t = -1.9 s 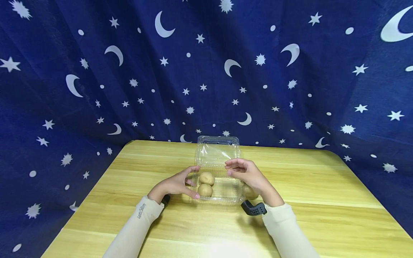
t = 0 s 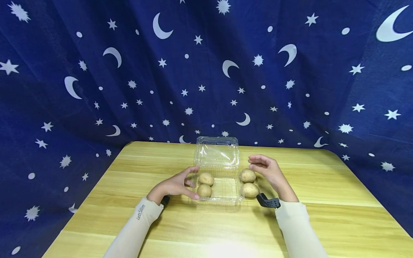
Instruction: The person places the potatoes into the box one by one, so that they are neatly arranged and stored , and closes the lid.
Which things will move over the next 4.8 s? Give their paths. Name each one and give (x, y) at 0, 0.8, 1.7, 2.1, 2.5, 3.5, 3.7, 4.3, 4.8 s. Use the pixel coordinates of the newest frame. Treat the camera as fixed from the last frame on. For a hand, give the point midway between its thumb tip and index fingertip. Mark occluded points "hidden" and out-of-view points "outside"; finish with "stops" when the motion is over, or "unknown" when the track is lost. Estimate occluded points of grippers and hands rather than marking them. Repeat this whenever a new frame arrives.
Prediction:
right hand: (255, 163) (256, 169) (254, 174) (253, 175) (253, 175) (256, 172) stops

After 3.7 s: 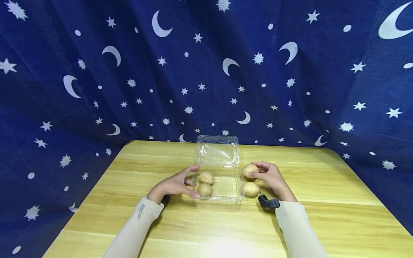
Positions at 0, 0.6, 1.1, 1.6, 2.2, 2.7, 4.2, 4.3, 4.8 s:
round yellow potato: (250, 171) (251, 169) (250, 169) (248, 169) (242, 170) (237, 172) (227, 177) (227, 178) (223, 181)
right hand: (257, 170) (257, 169) (256, 168) (254, 168) (247, 170) (243, 172) (232, 177) (232, 178) (228, 181)

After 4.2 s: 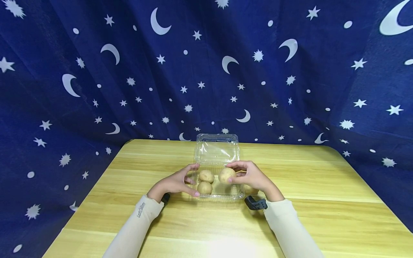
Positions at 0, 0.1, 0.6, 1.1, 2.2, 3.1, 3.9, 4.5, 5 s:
round yellow potato: (227, 176) (226, 176) (223, 180) (221, 182) (220, 186) stops
right hand: (232, 176) (232, 176) (228, 179) (226, 182) (224, 187) (225, 190) (227, 186) (234, 178) (246, 176)

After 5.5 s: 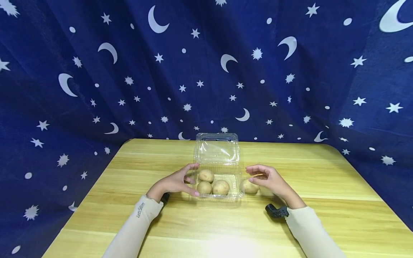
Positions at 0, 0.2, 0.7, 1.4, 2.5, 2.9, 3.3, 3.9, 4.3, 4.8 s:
oval yellow potato: (250, 186) (250, 186) (249, 186) (249, 186) (253, 179) (254, 174) (253, 173) (247, 172) (242, 172) (236, 171)
right hand: (254, 176) (254, 177) (254, 184) (255, 186) (258, 179) (260, 175) (258, 173) (252, 173) (247, 172) (242, 172)

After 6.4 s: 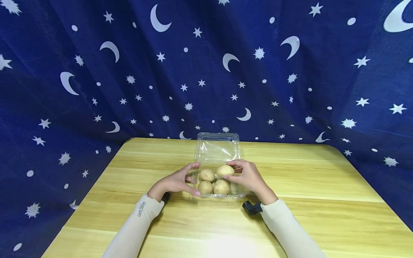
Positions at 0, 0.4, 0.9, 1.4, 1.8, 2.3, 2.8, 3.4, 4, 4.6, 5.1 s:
right hand: (230, 172) (229, 172) (228, 173) (228, 173) (229, 174) (233, 174) (236, 171) (242, 165) stops

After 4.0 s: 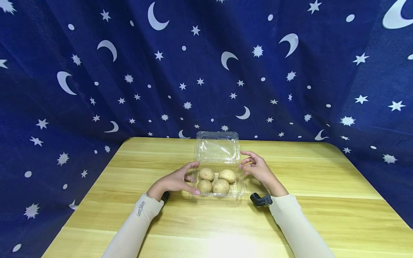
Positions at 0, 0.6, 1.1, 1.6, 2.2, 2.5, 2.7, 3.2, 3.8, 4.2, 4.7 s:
left hand: (203, 178) (203, 178) (203, 178) (203, 178) (203, 177) (202, 175) (200, 173) (199, 171) stops

